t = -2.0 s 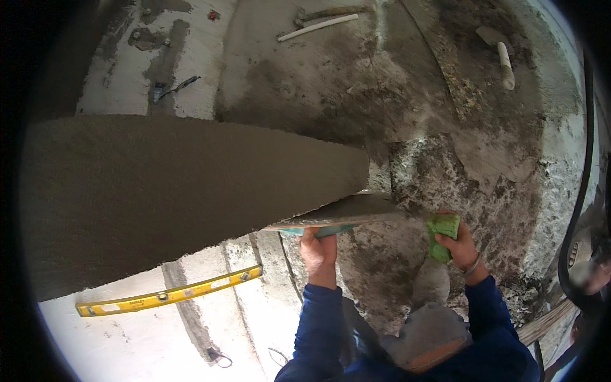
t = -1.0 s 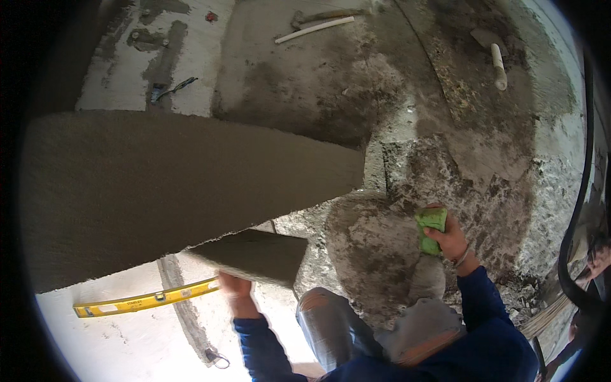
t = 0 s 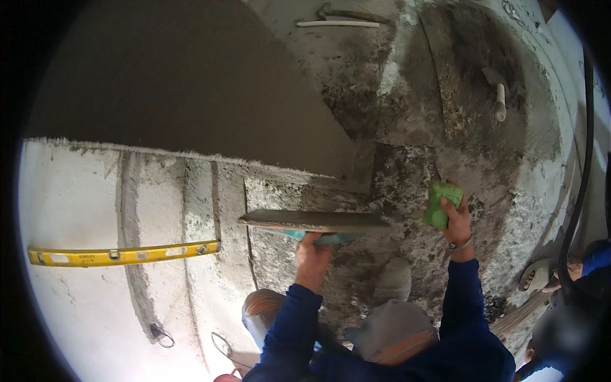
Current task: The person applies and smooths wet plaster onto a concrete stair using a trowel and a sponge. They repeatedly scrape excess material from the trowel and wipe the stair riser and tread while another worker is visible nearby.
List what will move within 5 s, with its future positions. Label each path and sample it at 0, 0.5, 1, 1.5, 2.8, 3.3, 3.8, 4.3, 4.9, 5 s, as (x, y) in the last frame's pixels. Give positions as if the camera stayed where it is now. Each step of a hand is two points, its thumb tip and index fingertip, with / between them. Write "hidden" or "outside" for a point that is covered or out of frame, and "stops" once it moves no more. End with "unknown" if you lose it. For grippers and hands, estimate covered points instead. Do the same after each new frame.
rectangular plastering float with teal handle: (315, 223) (272, 265) (288, 270) (380, 237) (375, 178) (412, 153) (377, 191) (371, 184) (418, 172) (418, 204)
green sponge: (442, 204) (296, 276) (313, 301) (351, 334) (251, 325) (257, 319) (256, 326) (243, 331) (253, 317) (254, 317)
left hand: (315, 230)/(313, 223) (269, 273)/(263, 272) (315, 312)/(304, 288) (349, 342)/(349, 323) (259, 330)/(241, 311) (267, 323)/(253, 299) (266, 332)/(250, 308) (252, 337)/(237, 313) (255, 322)/(250, 296) (258, 323)/(252, 298)
right hand: (442, 199)/(444, 182) (293, 284)/(292, 256) (306, 283)/(315, 288) (387, 249)/(387, 242) (380, 136)/(375, 135) (428, 140)/(415, 138) (383, 161)/(382, 164) (383, 146)/(375, 148) (447, 171)/(435, 170) (449, 205)/(438, 200)

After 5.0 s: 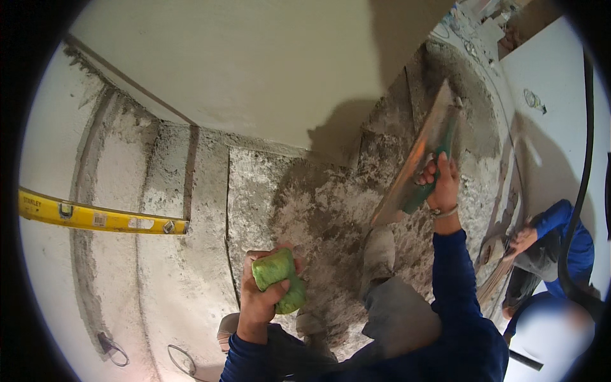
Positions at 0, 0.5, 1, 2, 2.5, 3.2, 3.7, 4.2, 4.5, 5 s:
rectangular plastering float with teal handle: (422, 155) (356, 178) (322, 146) (321, 156) (284, 139) (335, 200) (477, 181) (512, 173) (472, 145) (489, 226)
green sponge: (278, 279) (282, 282) (252, 300) (251, 306) (253, 308) (262, 299) (293, 227) (310, 210) (312, 219) (397, 250)
left hand: (287, 284)/(272, 255) (293, 284)/(274, 257) (261, 302)/(233, 278) (263, 309)/(232, 284) (262, 312)/(232, 288) (273, 304)/(250, 273) (295, 223)/(287, 202) (308, 200)/(305, 191) (313, 209)/(312, 205) (403, 238)/(393, 239)
right hand: (446, 152)/(436, 152) (357, 218)/(352, 194) (317, 167)/(300, 150) (318, 178)/(298, 162) (278, 158)/(264, 142) (338, 227)/(315, 217) (463, 204)/(462, 180) (512, 181)/(525, 158) (479, 146)/(483, 136) (497, 217)/(493, 224)

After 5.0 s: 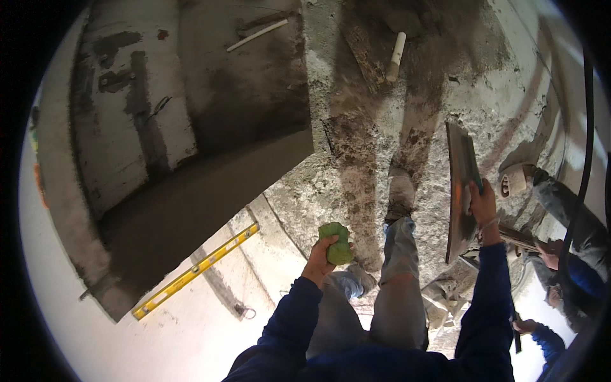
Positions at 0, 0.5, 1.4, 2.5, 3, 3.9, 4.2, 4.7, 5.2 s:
rectangular plastering float with teal handle: (463, 191) (515, 172) hidden (289, 106) (291, 123) (289, 110) (287, 117) (199, 147) (217, 145)
green sponge: (335, 243) (344, 239) (359, 143) (372, 207) (379, 220) (371, 211) (373, 214) (385, 218) (383, 214)
left hand: (334, 237)/(341, 230) (336, 229)/(355, 216) (333, 144)/(340, 130) (368, 214)/(352, 205) (376, 228)/(359, 224) (369, 220)/(350, 214) (372, 221)/(352, 215) (385, 227)/(364, 220) (379, 223)/(357, 217)
right hand: (471, 183)/(474, 185) (521, 171)/(520, 167) unknown

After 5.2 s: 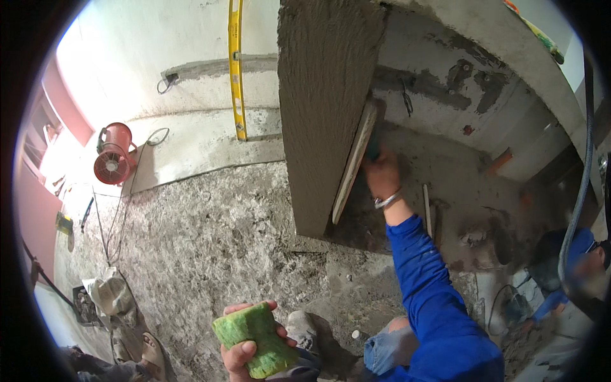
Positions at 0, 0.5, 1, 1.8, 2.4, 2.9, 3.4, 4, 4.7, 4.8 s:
rectangular plastering float with teal handle: (357, 158) (365, 205) (381, 231) (364, 231) (352, 225) (330, 167) (356, 229) (340, 129) (355, 214) (357, 208)
green sponge: (254, 339) (263, 345) (268, 353) outside (235, 379) (245, 377) (252, 372) (260, 371) stops
left hand: (249, 341)/(247, 302) (259, 351)/(255, 311) (265, 359)/(260, 317) outside/(231, 348) outside/(228, 345) outside/(234, 343) (249, 381)/(242, 338) (256, 381)/(245, 338) stops
right hand: (362, 161)/(365, 146) (373, 192)/(378, 181) (392, 243)/(400, 218) (357, 245)/(335, 244) (347, 240)/(327, 237) (341, 202)/(316, 185) (355, 246)/(332, 244) (342, 176)/(311, 153) (347, 230)/(322, 224) (347, 222)/(320, 213)

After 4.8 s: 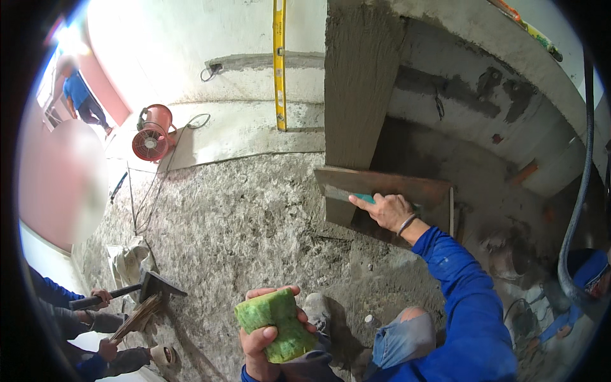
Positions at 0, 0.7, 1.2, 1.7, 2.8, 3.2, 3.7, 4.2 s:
rectangular plastering float with teal handle: (384, 196) (399, 213) (390, 214) (386, 180) (390, 152) (398, 118) (426, 217) (489, 368)
green sponge: (275, 325) (279, 318) (286, 311) (271, 301) (295, 284) (299, 279) (329, 290) outside
left hand: (271, 328)/(272, 291) (277, 320)/(279, 282) (286, 313)/(288, 277) (267, 303)/(273, 272) (291, 281)/(306, 263) (298, 279)/(309, 256) (332, 286)/(331, 272) outside/(381, 379)
right hand: (374, 208)/(350, 197) (413, 224)/(415, 210) (397, 216)/(403, 203) (388, 179)/(394, 163) (396, 148)/(395, 142) (406, 110)/(403, 104) (433, 199)/(438, 190) (495, 355)/(494, 342)

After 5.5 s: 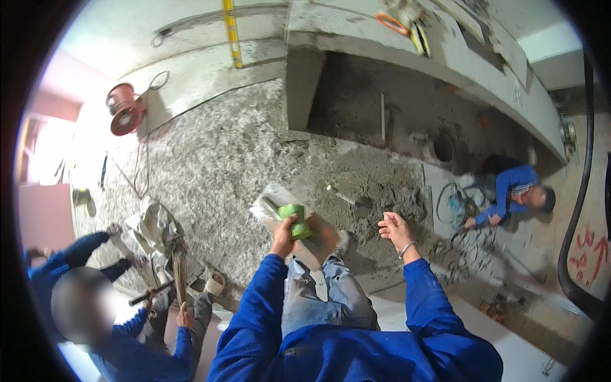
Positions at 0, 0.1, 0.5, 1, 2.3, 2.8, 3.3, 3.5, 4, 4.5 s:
rectangular plastering float with teal handle: (294, 223) (281, 224) (269, 226) (305, 221) (416, 223) (392, 190) (393, 187) (397, 189) (397, 188) (398, 184)
green sponge: (295, 221) (281, 223) (265, 236) (303, 231) (422, 232) (398, 230) (395, 223) (393, 224) (414, 197) (432, 172)
pointed trowel with white handle: (349, 199) (349, 199) (342, 205) (368, 255) hidden (400, 216) stops
left hand: (292, 216)/(297, 214) (279, 218)/(283, 216) (266, 234)/(264, 231) (305, 233)/(304, 225) (419, 230)/(412, 220) (393, 192)/(388, 190) (394, 188)/(386, 188) (398, 191)/(390, 191) (399, 194)/(392, 193) (402, 188)/(390, 176)
right hand: (386, 216)/(383, 216) (379, 222)/(378, 226) (344, 197)/(334, 201) (366, 257)/(363, 265) (427, 226)/(424, 220) (400, 225)/(398, 224) (401, 218)/(397, 219) (400, 217)/(393, 220) (387, 221)/(384, 222) (430, 171)/(436, 171)

